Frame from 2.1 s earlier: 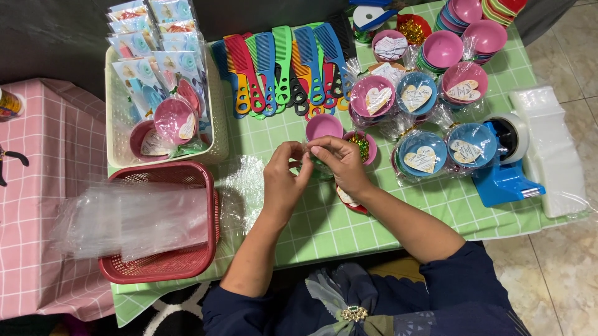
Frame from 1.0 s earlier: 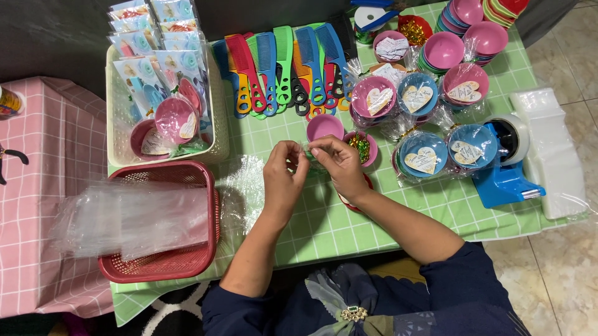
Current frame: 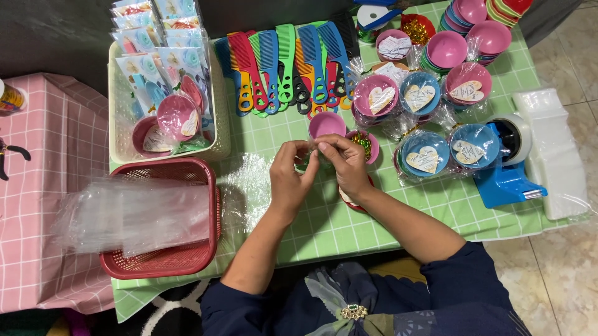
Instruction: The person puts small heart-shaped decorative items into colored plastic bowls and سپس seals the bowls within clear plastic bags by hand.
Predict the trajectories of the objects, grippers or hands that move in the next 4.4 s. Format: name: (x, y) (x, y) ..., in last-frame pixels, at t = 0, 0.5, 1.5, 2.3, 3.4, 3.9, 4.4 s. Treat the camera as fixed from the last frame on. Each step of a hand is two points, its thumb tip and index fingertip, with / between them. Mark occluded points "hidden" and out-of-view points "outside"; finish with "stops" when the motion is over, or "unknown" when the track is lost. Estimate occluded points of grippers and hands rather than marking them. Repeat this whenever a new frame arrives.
left hand: (315, 151)/(309, 148) (320, 153)/(315, 151) (299, 144)/(300, 150) (307, 148)/(307, 148) (305, 146)/(305, 150) (320, 150)/(310, 150) (302, 146)/(302, 148)

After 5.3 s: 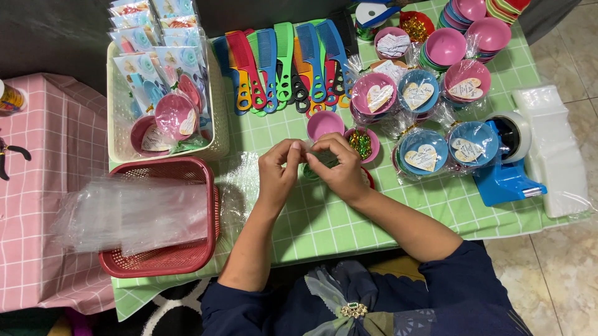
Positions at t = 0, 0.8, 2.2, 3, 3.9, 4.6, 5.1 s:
green bowl with heart tag in clear bag: (315, 166) (310, 176) (301, 162) (302, 163) (300, 165) (299, 163) (315, 169)
gold twist tie: hidden hidden hidden hidden (320, 140) (323, 140) (310, 148)
left hand: (296, 142)/(308, 152) (314, 156)/(322, 149) (292, 133)/(295, 137) (293, 135)/(296, 140) (309, 147)/(313, 147) (298, 145)/(303, 144) (311, 155)/(313, 149)
right hand: (308, 153)/(313, 151) (311, 149)/(311, 150) (359, 145)/(352, 143) (358, 144)/(355, 143) (324, 140)/(319, 137) (330, 138)/(330, 135) (312, 152)/(312, 149)

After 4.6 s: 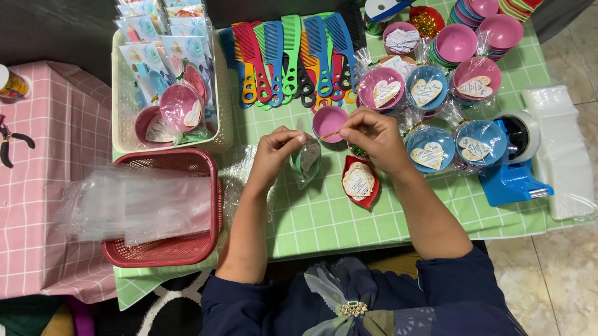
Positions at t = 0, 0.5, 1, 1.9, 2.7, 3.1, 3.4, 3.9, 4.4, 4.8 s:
green bowl with heart tag in clear bag: (306, 157) (322, 164) (317, 162) (316, 139) (315, 139) (324, 147) (324, 153) (318, 167) (315, 174) (314, 175)
gold twist tie: (331, 134) (317, 142) (315, 140) (321, 144) (325, 143) (323, 141) (319, 141) (307, 144) stops
left hand: (305, 139)/(310, 138) (318, 149)/(320, 143) (306, 148)/(313, 144) (307, 144)/(316, 140) (314, 148)/(321, 146) (310, 151)/(322, 147) (312, 147)/(316, 145) (299, 133)/(302, 140) (305, 147)/(302, 143) (300, 144)/(301, 144)
right hand: (338, 132)/(338, 129) (319, 146)/(319, 144) (320, 144)/(318, 143) (325, 143)/(322, 145) (328, 138)/(326, 139) (328, 138)/(325, 138) (323, 138)/(321, 136) (310, 148)/(306, 143) (308, 150)/(300, 146) (308, 150)/(301, 141)

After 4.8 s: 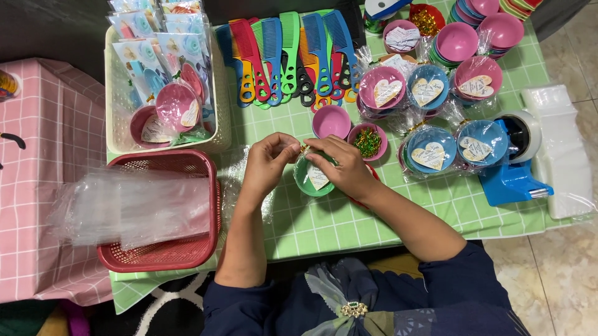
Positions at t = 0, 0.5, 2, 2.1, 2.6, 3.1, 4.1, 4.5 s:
green bowl with heart tag in clear bag: (315, 176) (315, 178) (298, 159) (297, 158) (297, 158) (297, 158) (288, 151) (293, 143)
gold twist tie: (304, 147) (299, 155) (283, 143) (282, 143) (282, 143) (282, 142) (284, 128) (289, 120)
left hand: (300, 145)/(301, 145) (299, 148)/(301, 145) (273, 142)/(275, 137) (272, 141)/(274, 136) (274, 141)/(277, 136) (272, 141)/(274, 135) (253, 167)/(260, 139) (178, 239)/(171, 241)
right hand: (308, 152)/(302, 142) (306, 157)/(298, 152) (283, 197)/(288, 157) (284, 205)/(287, 161) (285, 206)/(287, 163) (297, 190)/(287, 160) (301, 166)/(292, 155) (310, 171)/(279, 156)

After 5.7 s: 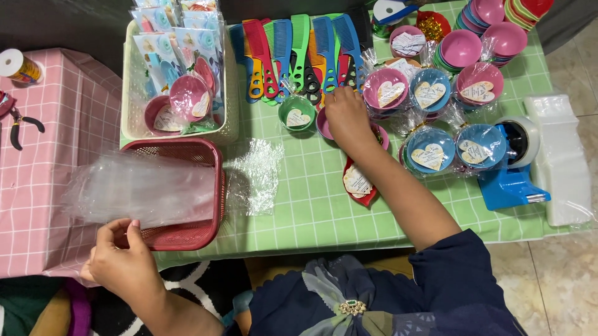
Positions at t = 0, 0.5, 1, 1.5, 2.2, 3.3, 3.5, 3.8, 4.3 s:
pink plastic bowl: (331, 122) (327, 123) (317, 115) (309, 131) (307, 137) (312, 143) stops
clear plastic bag: (253, 177) (253, 177) (253, 177) (270, 174) (275, 178) (293, 178) stops
left hand: (134, 222)/(130, 225) (141, 237)/(134, 240) (286, 159)/(295, 159) (285, 144)/(293, 139) (291, 154)/(288, 123) (301, 153)/(308, 141) (303, 154)/(309, 142) (301, 152)/(306, 139) (300, 153)/(304, 139)
right hand: (343, 111)/(332, 101) (350, 110)/(337, 105) (334, 104)/(330, 102) (324, 121)/(321, 120) (323, 127)/(321, 125) (323, 127)/(321, 125) (324, 131)/(323, 131) (341, 143)/(338, 141) (354, 182)/(361, 169)

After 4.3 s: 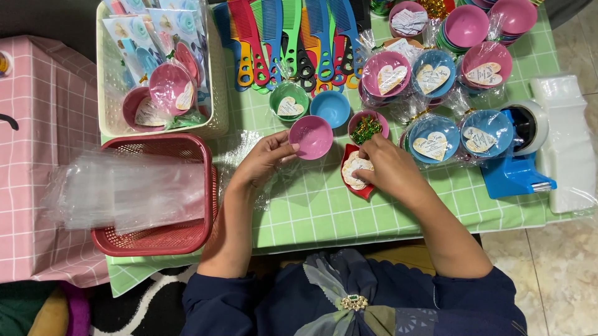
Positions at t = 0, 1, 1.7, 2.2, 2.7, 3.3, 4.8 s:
clear plastic bag: (291, 174) (290, 172) (285, 170) (290, 174) (293, 161) (304, 140) (308, 130)
heart-shaped paper tag: (356, 170) (330, 109) (304, 126) (304, 131) (310, 134) (312, 122) (301, 127)
left hand: (300, 147)/(303, 131) (300, 144)/(304, 127) (298, 138)/(300, 123) (299, 140)/(303, 126) (266, 122)/(295, 123) (269, 127)/(297, 115) (296, 135)/(295, 114)
right hand: (357, 176)/(364, 161) (344, 109)/(343, 108) (317, 114)/(319, 116) (310, 127)/(312, 125) (322, 112)/(323, 113) (324, 109)/(332, 110) (321, 125)/(320, 122)

